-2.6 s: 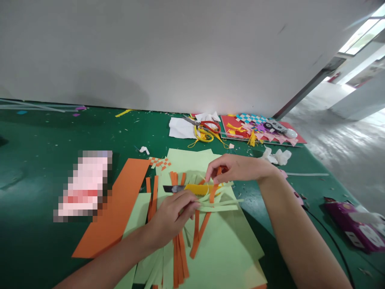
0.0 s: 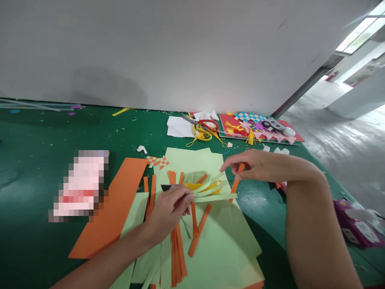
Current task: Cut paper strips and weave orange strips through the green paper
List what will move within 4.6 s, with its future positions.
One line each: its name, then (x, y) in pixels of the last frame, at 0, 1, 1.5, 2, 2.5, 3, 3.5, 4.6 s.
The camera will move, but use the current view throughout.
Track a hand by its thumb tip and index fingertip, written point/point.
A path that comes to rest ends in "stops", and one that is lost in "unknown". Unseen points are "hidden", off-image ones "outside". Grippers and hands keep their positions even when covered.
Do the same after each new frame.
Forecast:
orange paper strip: (236, 181) (233, 181) (235, 180) (227, 181) (235, 191) (227, 203) (223, 201) (222, 191)
right hand: (239, 176)/(223, 174) (237, 178)/(230, 176) (234, 191)/(228, 187) (227, 195)/(221, 190) (239, 202)/(227, 197) (229, 197)/(220, 193) (222, 190)/(215, 191) (225, 199)/(216, 195)

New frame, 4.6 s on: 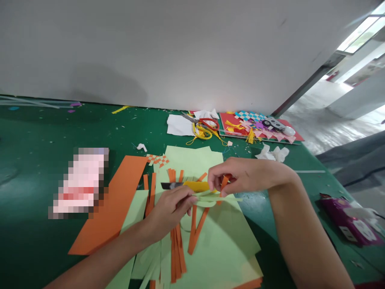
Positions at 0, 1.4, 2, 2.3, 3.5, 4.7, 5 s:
orange paper strip: (222, 189) (220, 199) (219, 202) (215, 203) (206, 203) (200, 213) (198, 215)
right hand: (224, 196)/(216, 193) (223, 189)/(215, 191) (221, 194)/(213, 198) (218, 193)/(212, 196) (212, 184)/(204, 189) (204, 196)/(199, 201) (203, 195)/(198, 196)

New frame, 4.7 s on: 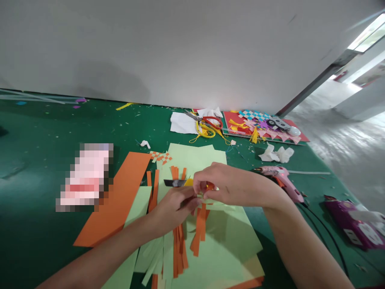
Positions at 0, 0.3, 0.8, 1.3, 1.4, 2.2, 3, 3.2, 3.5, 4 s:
bunch of light green paper strips: (203, 201) (203, 201) (204, 201) (201, 198) (201, 198) (201, 195) (200, 193) (199, 192) stops
left hand: (197, 198)/(197, 207) (199, 198)/(195, 209) (198, 198)/(197, 208) (197, 197)/(193, 207) (196, 196)/(192, 207) (196, 193)/(193, 205) (196, 190)/(192, 203) (195, 190)/(191, 203) (195, 189)/(194, 199) (195, 188)/(195, 197)
right hand: (207, 193)/(202, 198) (207, 192)/(201, 193) (207, 191)/(199, 195) (207, 177)/(204, 178) (207, 177)/(205, 180) (201, 181)/(204, 189) (201, 181)/(202, 189) (202, 179)/(200, 185) (202, 184)/(195, 189) (202, 192)/(192, 189)

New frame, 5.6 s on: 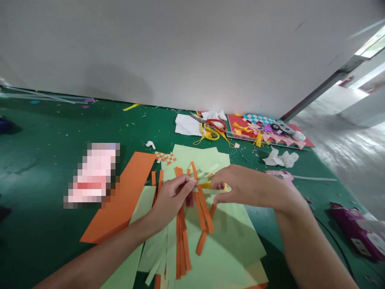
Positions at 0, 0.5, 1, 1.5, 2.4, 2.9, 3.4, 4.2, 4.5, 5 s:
left hand: (195, 180)/(192, 195) (196, 183)/(193, 198) (197, 184)/(194, 198) (196, 182)/(192, 196) (192, 178)/(192, 190) (194, 177)/(193, 189) (195, 179)/(194, 190) (197, 188)/(193, 198) (199, 190)/(194, 201) (199, 192)/(195, 202)

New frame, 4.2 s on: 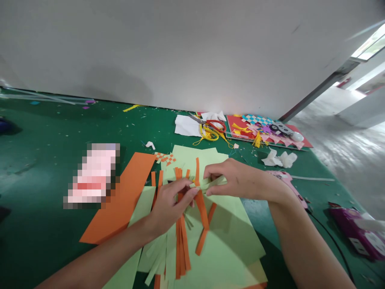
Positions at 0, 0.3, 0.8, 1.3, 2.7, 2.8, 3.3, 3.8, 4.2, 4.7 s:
bunch of light green paper strips: (202, 185) (203, 186) (203, 189) hidden (192, 178) (192, 177) (194, 177) (195, 177) (193, 175) (189, 174)
orange paper strip: (201, 197) (200, 194) (201, 195) hidden (197, 181) (197, 181) (195, 189) (192, 193) (190, 194) (191, 170)
left hand: (196, 188)/(192, 198) (198, 189)/(193, 200) (199, 192)/(194, 202) (183, 172)/(187, 193) (193, 180)/(196, 194) (193, 179)/(196, 194) (194, 177)/(194, 192) (191, 177)/(190, 192) (191, 176)/(184, 195) (190, 174)/(193, 188)

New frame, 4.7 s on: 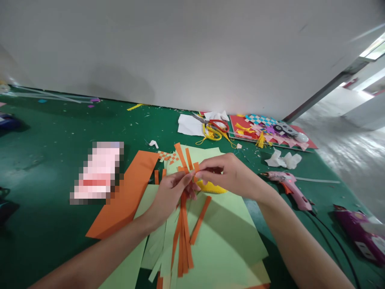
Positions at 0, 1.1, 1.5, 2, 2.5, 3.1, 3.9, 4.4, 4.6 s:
bunch of light green paper strips: (192, 173) (185, 164) (183, 162) (180, 158) (180, 158) (180, 157) (182, 159) stops
left hand: (194, 173)/(197, 187) (184, 167)/(182, 178) (181, 166)/(181, 175) (177, 163)/(177, 167) (176, 162)/(179, 165) (177, 162)/(179, 165) (178, 164)/(179, 170) (181, 165)/(180, 172) (182, 165)/(182, 171)
right hand: (198, 175)/(201, 185) (198, 180)/(205, 187) (196, 177)/(201, 185) (198, 160)/(201, 171) (199, 155)/(198, 164) (199, 153)/(200, 163) (198, 156)/(203, 167) (198, 166)/(202, 175) (198, 167)/(199, 176)

